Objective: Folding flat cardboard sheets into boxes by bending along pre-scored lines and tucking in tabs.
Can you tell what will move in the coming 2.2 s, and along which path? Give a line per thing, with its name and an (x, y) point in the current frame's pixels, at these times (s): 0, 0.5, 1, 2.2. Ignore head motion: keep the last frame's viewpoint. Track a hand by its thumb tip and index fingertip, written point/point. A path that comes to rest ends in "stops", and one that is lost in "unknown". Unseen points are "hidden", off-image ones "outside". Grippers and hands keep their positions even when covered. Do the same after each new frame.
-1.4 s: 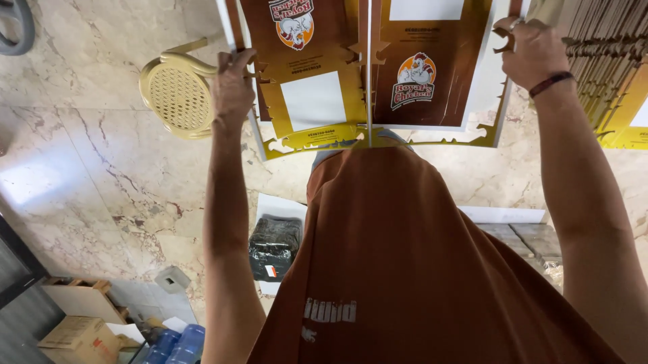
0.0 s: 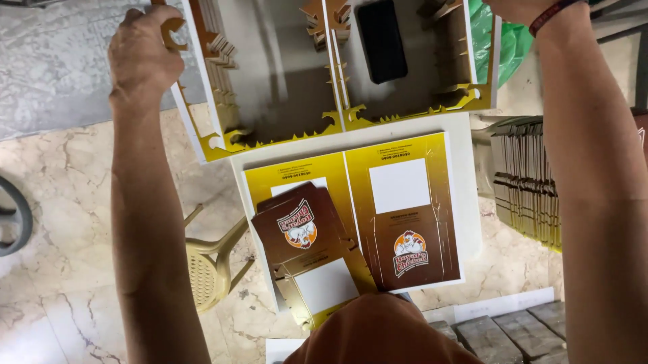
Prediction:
cardboard offcut frame: (334, 51) (339, 57) (356, 129) (356, 129)
brown and yellow die-cut box blanks: (312, 255) (312, 255) (312, 255) (428, 245)
left hand: (165, 63)/(181, 19) (215, 59)/(217, 30) unknown

